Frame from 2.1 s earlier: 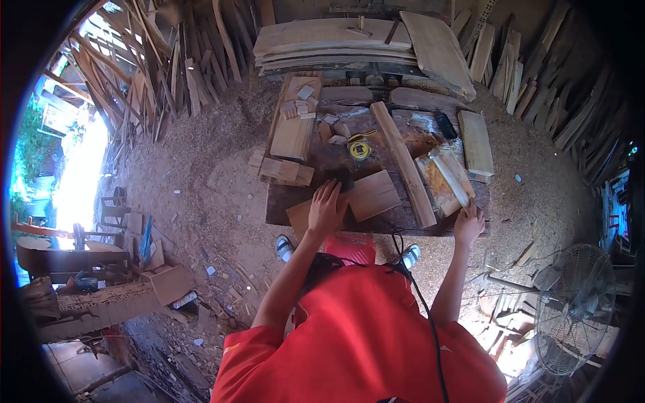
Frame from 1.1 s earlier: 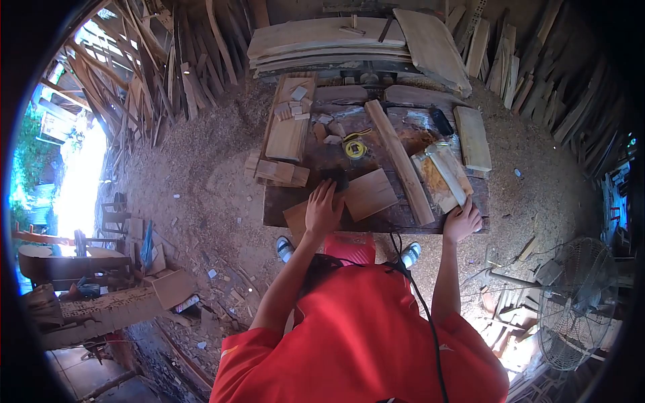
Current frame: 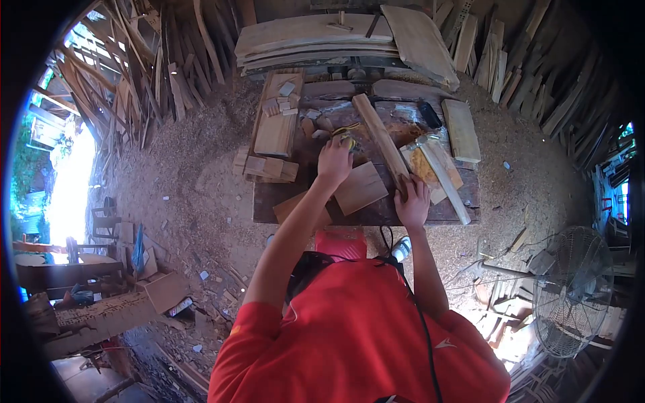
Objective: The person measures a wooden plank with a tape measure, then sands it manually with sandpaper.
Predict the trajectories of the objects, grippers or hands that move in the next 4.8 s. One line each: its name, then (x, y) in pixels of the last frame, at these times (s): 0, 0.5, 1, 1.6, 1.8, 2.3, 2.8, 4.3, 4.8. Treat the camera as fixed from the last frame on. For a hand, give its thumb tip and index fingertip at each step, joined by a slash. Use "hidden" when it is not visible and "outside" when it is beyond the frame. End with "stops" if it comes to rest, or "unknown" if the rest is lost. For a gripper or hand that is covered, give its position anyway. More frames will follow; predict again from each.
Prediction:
yellow tape measure: (347, 144) (355, 133) (317, 210) (326, 224) (319, 226) (246, 236) (246, 233) (251, 227) (252, 229)
left hand: (349, 156)/(346, 141) (367, 141)/(348, 116) (300, 192)/(332, 186) (331, 236)/(319, 201) (325, 238)/(314, 206) (252, 227)/(245, 223) (261, 223)/(246, 219) (259, 222)/(250, 221) (259, 223)/(250, 223)
right hand: (399, 193)/(405, 175) (400, 194)/(406, 175) (397, 184)/(399, 173) (332, 219)/(335, 221) (328, 217)/(331, 217) (376, 165)/(383, 170) (371, 169)/(379, 173) (371, 170)/(375, 166) (371, 170)/(375, 166)

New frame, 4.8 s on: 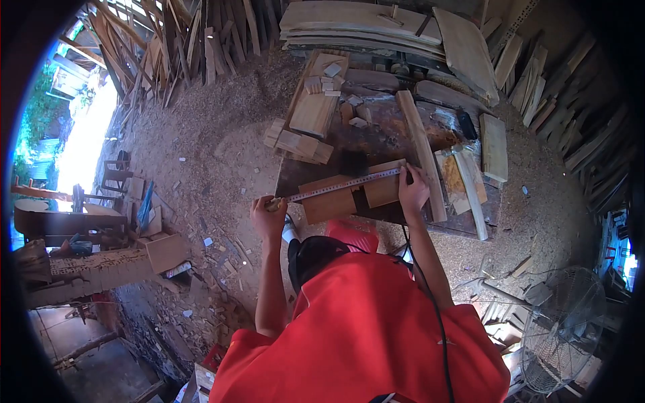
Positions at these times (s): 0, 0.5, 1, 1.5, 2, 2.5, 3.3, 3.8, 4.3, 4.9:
yellow tape measure: (273, 205) (272, 205) (272, 205) (272, 205) (273, 205) (278, 207) (281, 196) (279, 191) stops
left hand: (282, 200)/(272, 198) (282, 201)/(271, 198) (282, 200)/(271, 198) (282, 200)/(271, 198) (282, 200)/(271, 198) (290, 203)/(279, 200) (295, 193)/(281, 184) (290, 187)/(279, 180) stops
right hand: (404, 168)/(408, 164) (404, 168)/(409, 165) (404, 168)/(409, 164) (404, 168)/(409, 165) (404, 168)/(408, 164) (405, 169)/(409, 165) (414, 191)/(419, 189) stops

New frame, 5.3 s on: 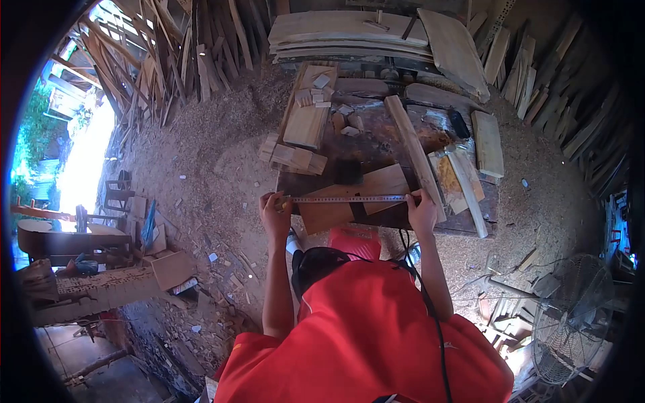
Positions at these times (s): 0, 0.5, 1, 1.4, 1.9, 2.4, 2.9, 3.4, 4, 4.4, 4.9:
yellow tape measure: (281, 204) (281, 204) (275, 213) (290, 250) (291, 249) (292, 242) stops
left hand: (289, 200)/(281, 193) (289, 200)/(281, 193) (286, 213)/(275, 203) (300, 244)/(295, 249) (303, 247)/(299, 247) (300, 239)/(299, 236) (303, 238)/(301, 237) (305, 237)/(301, 238) (305, 237)/(302, 240) stops
right hand: (408, 196)/(414, 196) (408, 196)/(415, 196) (407, 184)/(412, 178) (392, 162)/(393, 158) (397, 160)/(397, 157) (397, 163)/(395, 157) (400, 162)/(397, 156) (406, 162)/(402, 156) (406, 162)/(402, 156) (405, 161)/(401, 157) (414, 164)/(411, 154)

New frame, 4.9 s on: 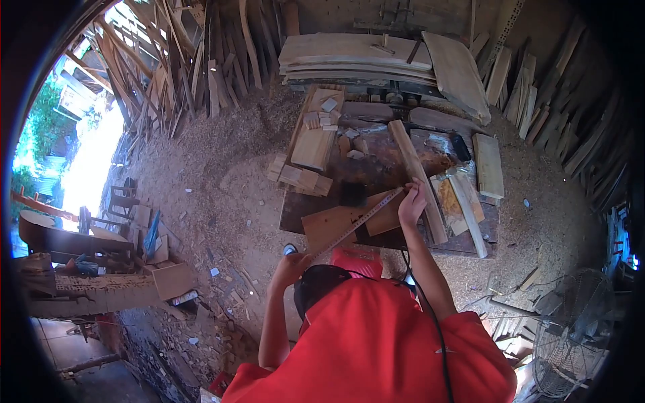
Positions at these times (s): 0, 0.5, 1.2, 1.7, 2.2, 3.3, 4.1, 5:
yellow tape measure: (300, 261) (299, 260) (299, 260) (299, 261) (307, 257) (292, 209) (298, 206) (298, 206)
dark sandpaper piece: (352, 193) (352, 193) (352, 193) (352, 193) (352, 193) (352, 193) (352, 193) (377, 159)
left hand: (308, 256)/(307, 261) (308, 255)/(305, 260) (307, 255)/(305, 262) (309, 256)/(306, 259) (316, 249)/(311, 242) (304, 202)/(285, 192) (353, 242)/(341, 214) (390, 192)/(383, 174)
right hand: (416, 187)/(413, 178) (415, 188)/(413, 178) (412, 188)/(408, 182) (411, 187)/(408, 182) (422, 184)/(420, 178) (408, 184)/(409, 181) (413, 186)/(416, 181) (463, 218)/(476, 213)

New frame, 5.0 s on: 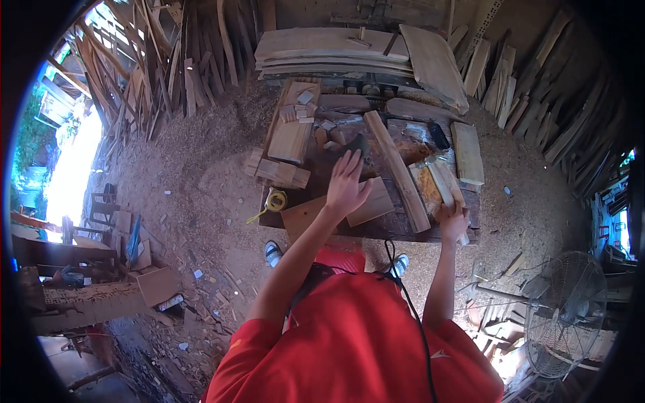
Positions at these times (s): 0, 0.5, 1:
left hand: (368, 181)/(361, 164) (334, 182)/(332, 180) (336, 177)/(333, 177)

